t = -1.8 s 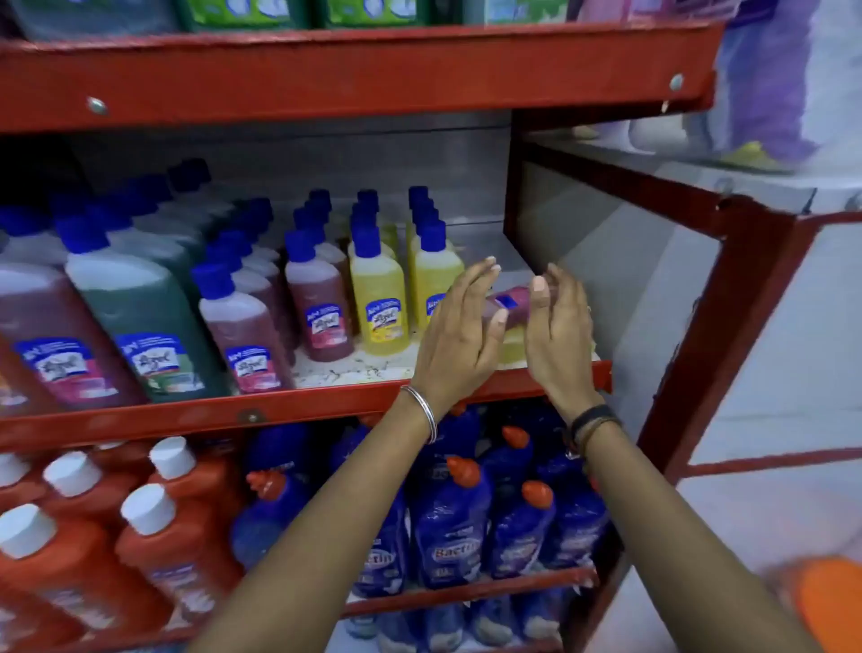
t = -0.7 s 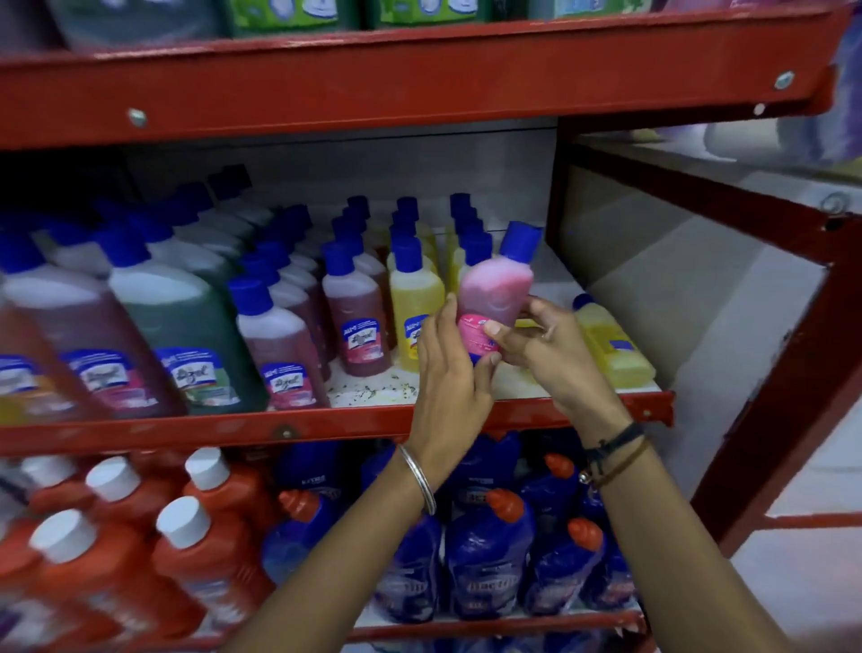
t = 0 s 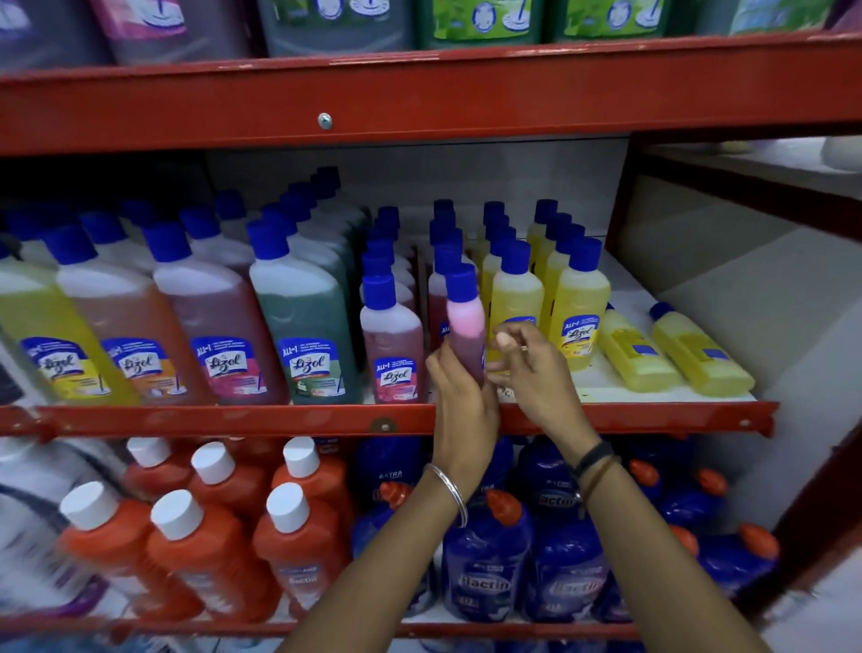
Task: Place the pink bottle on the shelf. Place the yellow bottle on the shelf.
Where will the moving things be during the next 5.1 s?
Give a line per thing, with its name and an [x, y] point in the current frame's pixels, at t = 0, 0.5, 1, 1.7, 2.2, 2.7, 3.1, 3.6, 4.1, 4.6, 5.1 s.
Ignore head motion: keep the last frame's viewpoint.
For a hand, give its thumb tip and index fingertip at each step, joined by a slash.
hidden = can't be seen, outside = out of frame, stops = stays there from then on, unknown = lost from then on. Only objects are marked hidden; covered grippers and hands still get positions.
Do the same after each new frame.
small yellow bottle with blue cap: [633, 351] [633, 351] [633, 351] [661, 324] [561, 325] [542, 334] stops
small yellow bottle with blue cap: [699, 353] [699, 353] [699, 353] [699, 353] [699, 353] [699, 353] [699, 353] [696, 337] [690, 329] [618, 331] [602, 330]
left hand: [486, 379]/[454, 333] [478, 392]/[434, 326] [562, 383]/[572, 335] [633, 368]/[611, 326] [540, 384]/[533, 339] [539, 397]/[529, 331] [532, 390]/[507, 325] [630, 368]/[640, 328] [694, 362]/[666, 333] [603, 392]/[607, 335] [603, 376]/[597, 327]
right hand: [497, 334]/[491, 334] [471, 366]/[486, 336] [607, 329]/[603, 319] [642, 347]/[647, 342] [555, 357]/[563, 330] [553, 359]/[548, 337] [533, 357]/[557, 329] [696, 333]/[701, 317] [683, 357]/[686, 353] [607, 357]/[635, 338] [613, 354]/[613, 321]

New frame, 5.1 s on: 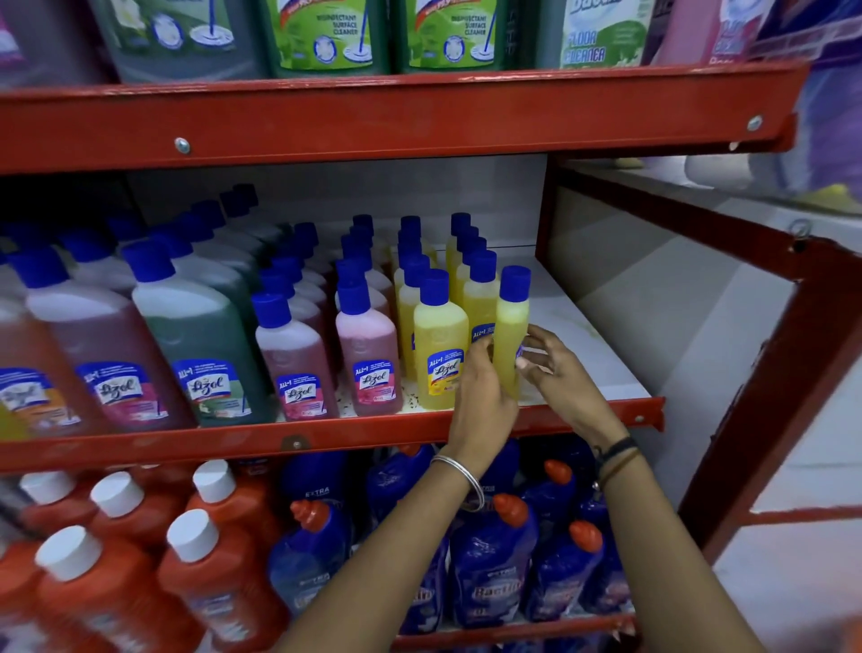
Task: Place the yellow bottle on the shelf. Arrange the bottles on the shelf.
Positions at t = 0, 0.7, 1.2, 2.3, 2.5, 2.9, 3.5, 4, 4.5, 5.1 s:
small pink bottle with blue cap: [368, 350] [368, 350] [368, 350] [368, 358] [365, 360] [342, 363] [352, 360] [364, 356] stops
left hand: [504, 381]/[496, 335] [483, 386]/[476, 351] [444, 316]/[421, 282] [358, 302]/[346, 281] [354, 310]/[348, 282] [283, 278]/[257, 246] [286, 325]/[257, 274] [59, 283]/[23, 264] [21, 277]/[22, 279] outside
right hand: [516, 360]/[518, 328] [512, 373]/[513, 355] [490, 305]/[507, 286] [424, 309]/[447, 286] [423, 306]/[445, 291] [369, 299]/[402, 256] [327, 326]/[355, 311] [109, 292]/[167, 268] [103, 262]/[169, 249] outside/[14, 238]

